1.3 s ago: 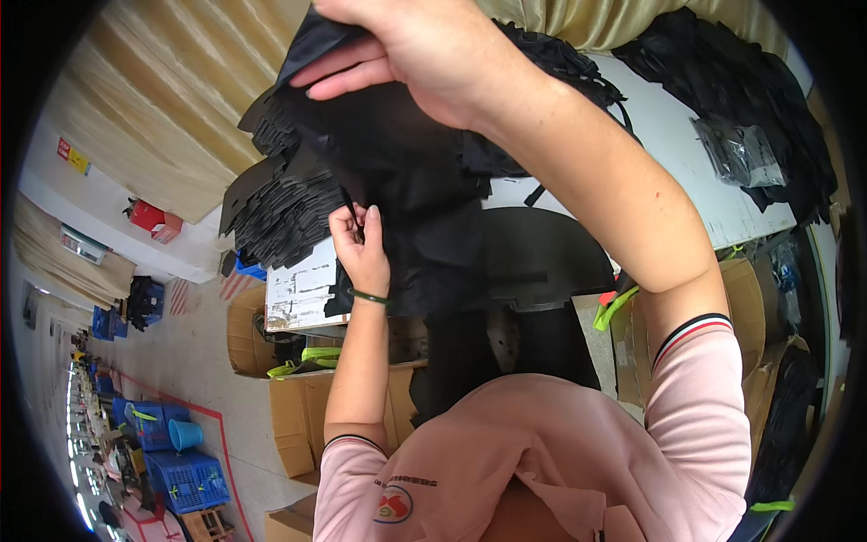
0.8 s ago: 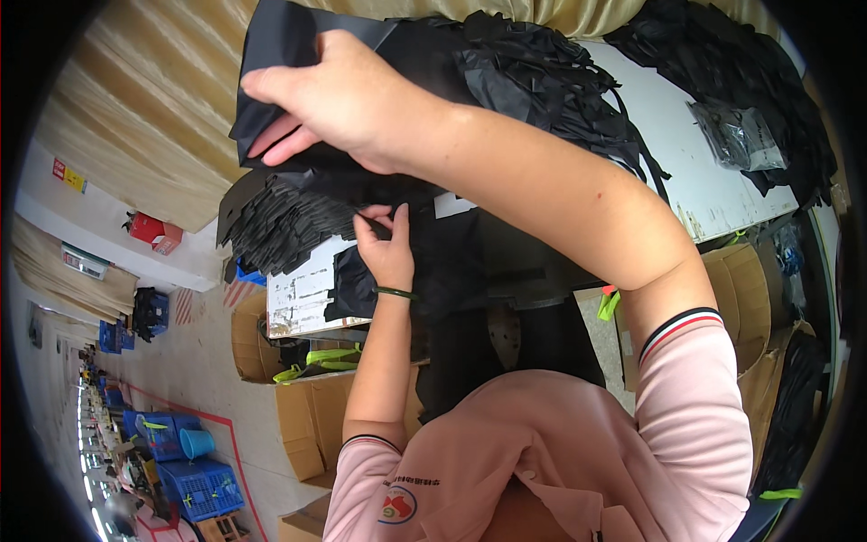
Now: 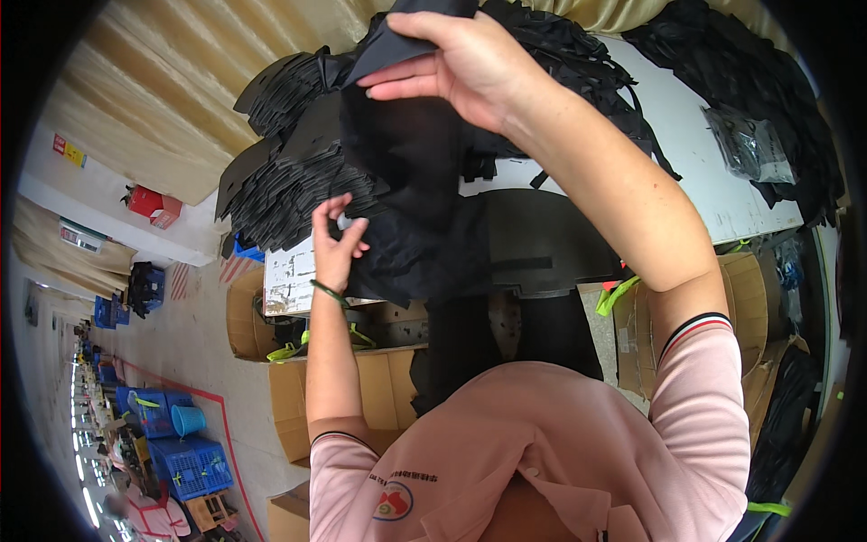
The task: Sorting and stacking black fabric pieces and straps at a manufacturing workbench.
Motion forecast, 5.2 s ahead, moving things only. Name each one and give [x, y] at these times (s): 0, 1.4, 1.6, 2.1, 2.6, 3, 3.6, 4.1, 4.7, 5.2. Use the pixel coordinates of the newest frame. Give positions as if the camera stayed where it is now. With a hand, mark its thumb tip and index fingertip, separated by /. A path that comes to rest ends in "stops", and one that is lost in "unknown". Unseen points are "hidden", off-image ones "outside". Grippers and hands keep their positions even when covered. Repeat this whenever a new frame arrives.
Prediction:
black fabric piece with strap: [413, 163] [478, 245] [487, 243] [479, 245] [465, 261] [448, 246] [465, 245] [422, 273] [436, 279] [474, 274]
dark grey slotted foam panel: [314, 129] [314, 129] [314, 129] [314, 129] [314, 129] [337, 118] [306, 78] [303, 168] [434, 173] [440, 177]
left hand: [361, 222]/[342, 202] [375, 297]/[373, 287] [387, 299]/[385, 290] [342, 293]/[346, 286] [383, 227]/[407, 194] [321, 171]/[315, 141] [284, 140]/[278, 124] [339, 208]/[325, 187] [404, 231]/[406, 192] [398, 255]/[388, 187]
right hand: [391, 21]/[382, 32] [593, 251]/[600, 253] [607, 256]/[619, 243] [551, 320]/[532, 267] [422, 233]/[406, 183] [417, 213]/[413, 213] [408, 198]/[397, 177] [409, 186]/[390, 183] [439, 191]/[429, 176] [516, 181]/[502, 162]

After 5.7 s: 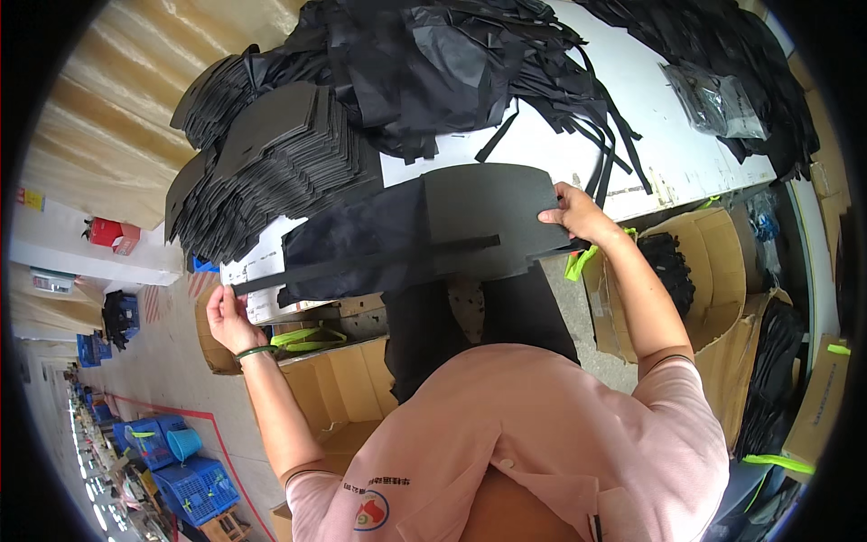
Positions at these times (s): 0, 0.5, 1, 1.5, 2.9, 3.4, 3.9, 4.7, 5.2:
black fabric piece with strap: [427, 68] [427, 68] [427, 68] [427, 68] [398, 74] [412, 73] [435, 231] [404, 239] [402, 242]
left hand: [228, 288]/[223, 287] [446, 272]/[476, 282] [478, 252]/[483, 243] [474, 251]/[487, 245] [442, 117]/[397, 89] [304, 219]/[295, 220] [298, 291]/[298, 277] [279, 242]/[290, 227] [265, 173]/[256, 144]
right hand: [537, 217]/[545, 206] [543, 205]/[540, 196] [540, 219]/[543, 195] [536, 218]/[544, 197] [292, 33]/[283, 17] [570, 5]/outside [581, 232]/[577, 226] [423, 227]/[396, 176] [360, 216]/[350, 210]

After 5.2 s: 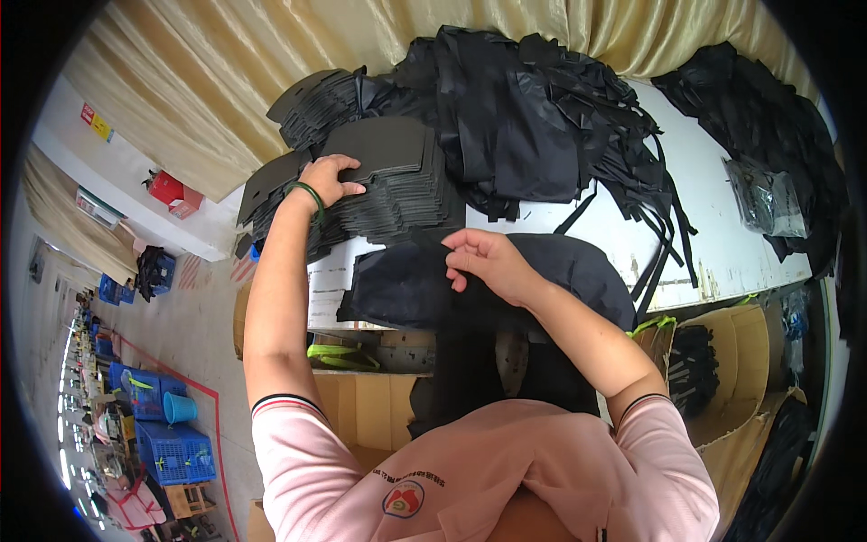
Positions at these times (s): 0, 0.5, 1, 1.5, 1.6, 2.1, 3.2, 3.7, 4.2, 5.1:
black fabric piece with strap: [481, 291] [479, 286] [492, 304] [442, 314] [424, 294] [447, 278] stops
dark grey slotted foam panel: [379, 142] [339, 103] [487, 187] [490, 247] [521, 260] [558, 284] [566, 284] stops
black fabric piece with strap: [515, 135] [515, 135] [515, 135] [515, 135] [515, 135] [515, 135] [515, 135] [515, 135] [530, 145] [531, 162]
left hand: [364, 191]/[359, 161] [325, 163]/[329, 142] [424, 253]/[446, 218] [340, 243]/[332, 219] [313, 251]/[306, 238] [436, 317]/[451, 326] [562, 376]/[575, 354] [552, 363]/[570, 312] [553, 355]/[568, 305] [374, 256]/[371, 250]
right hand: [454, 258]/[445, 250] [447, 237]/[450, 240] [464, 245]/[462, 229] [556, 265]/[553, 248] [571, 278]/[573, 264] [597, 292]/[604, 280] [612, 264]/[625, 248] [557, 147]/[565, 138] [560, 123]/[565, 116] [658, 163]/[652, 144]

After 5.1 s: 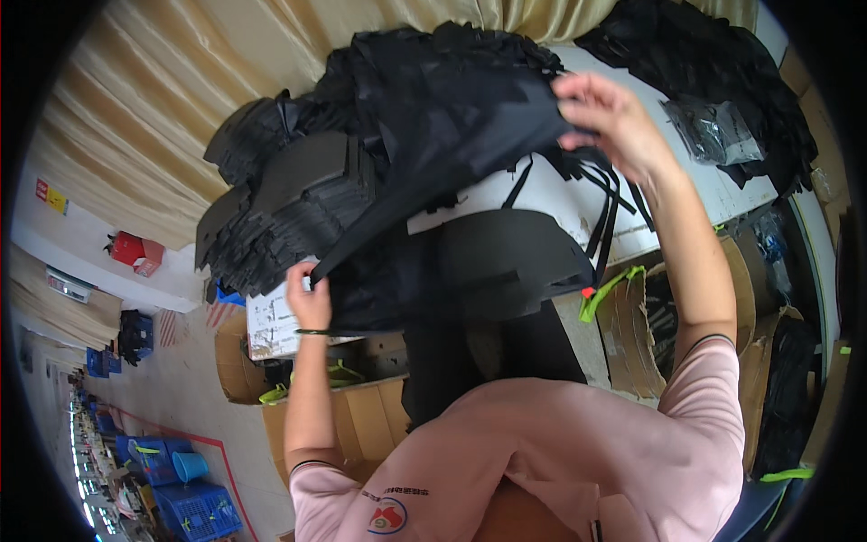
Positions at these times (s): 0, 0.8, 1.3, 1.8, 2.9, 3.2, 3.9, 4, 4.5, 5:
black fabric piece with strap: [440, 149] [443, 271] [430, 285] [433, 278] [449, 284] [456, 284] [382, 287] stops
dark grey slotted foam panel: [303, 168] [303, 168] [303, 168] [305, 165] [395, 197] [416, 228] [495, 261] stops
left hand: [320, 276]/[315, 270] [310, 331]/[311, 322] [363, 256]/[368, 228] [295, 215]/[289, 196] [354, 268]/[377, 228] [382, 284]/[402, 269] [279, 325]/[268, 324] [319, 314]/[321, 315] [486, 285]/[491, 278] [492, 295]/[492, 284]
right hand: [562, 114]/[553, 98] [522, 331]/[497, 284] [381, 267]/[361, 235] [396, 261]/[391, 265] [468, 225]/[448, 213] [490, 219]/[487, 233] [555, 274]/[562, 261] [560, 273]/[566, 262] [557, 267]/[563, 258] [558, 278]/[569, 269]

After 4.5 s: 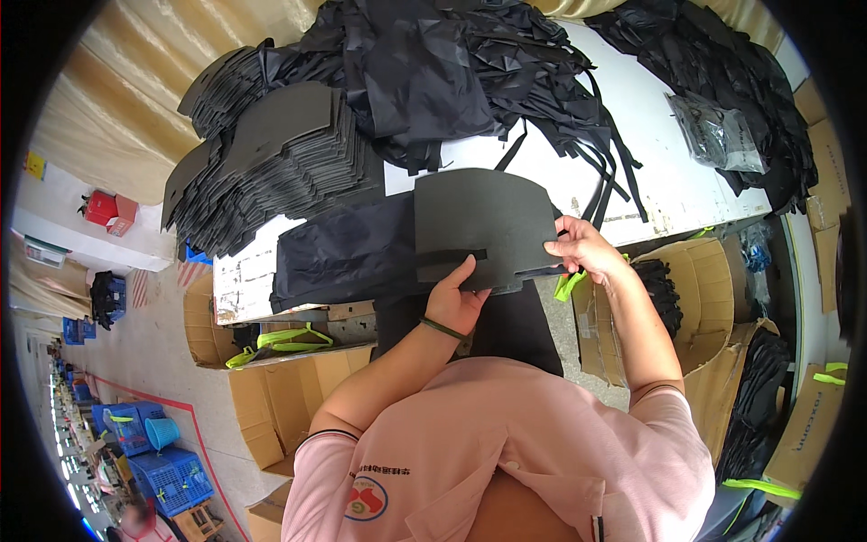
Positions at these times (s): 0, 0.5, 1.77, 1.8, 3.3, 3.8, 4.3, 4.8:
black fabric piece with strap: [423, 79] [423, 79] [423, 79] [423, 79] [433, 80] [371, 40] [329, 112] [396, 139]
left hand: [468, 258]/[475, 251] [474, 270]/[475, 258] [495, 309]/[500, 250] [494, 302]/[493, 242] [443, 202]/[444, 188] [409, 78]/[338, 52] [355, 130]/[271, 113] [267, 253]/[263, 242]
right hand: [546, 247]/[554, 238] [545, 258]/[558, 250] [459, 69]/[463, 56] [458, 60]/[460, 49] [460, 55]/[464, 48] outside unknown

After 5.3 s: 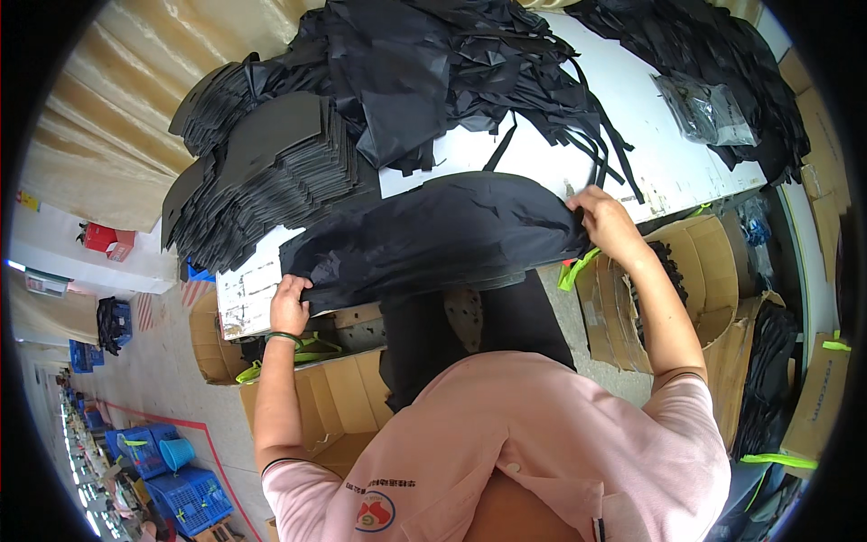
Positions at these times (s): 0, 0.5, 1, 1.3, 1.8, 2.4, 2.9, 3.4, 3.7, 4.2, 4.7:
black fabric piece with strap: [440, 233] [423, 237] [413, 241] [407, 260] [416, 240] [415, 257] [432, 267] [357, 245] [363, 250] stops
dark grey slotted foam panel: [274, 131] [274, 131] [274, 131] [274, 131] [274, 130] [367, 134] [388, 156] [476, 222] [485, 223] stops
left hand: [304, 303]/[307, 286] [272, 299]/[281, 289] [253, 288]/[252, 277] [310, 228]/[305, 202] [260, 183]/[255, 159] [343, 219]/[333, 192] [319, 233]/[355, 187] [220, 282]/[214, 272] [273, 282]/[276, 278] [466, 251]/[480, 244] [464, 255]/[474, 245]
right hand: [580, 219]/[566, 209] [519, 307]/[486, 254] [520, 292]/[486, 253] [383, 243]/[356, 194] [374, 223]/[371, 224] [354, 199]/[359, 207] [455, 197]/[431, 184] [529, 223]/[535, 209] [539, 224]/[546, 210] [542, 219]/[541, 208] [539, 227]/[541, 206]

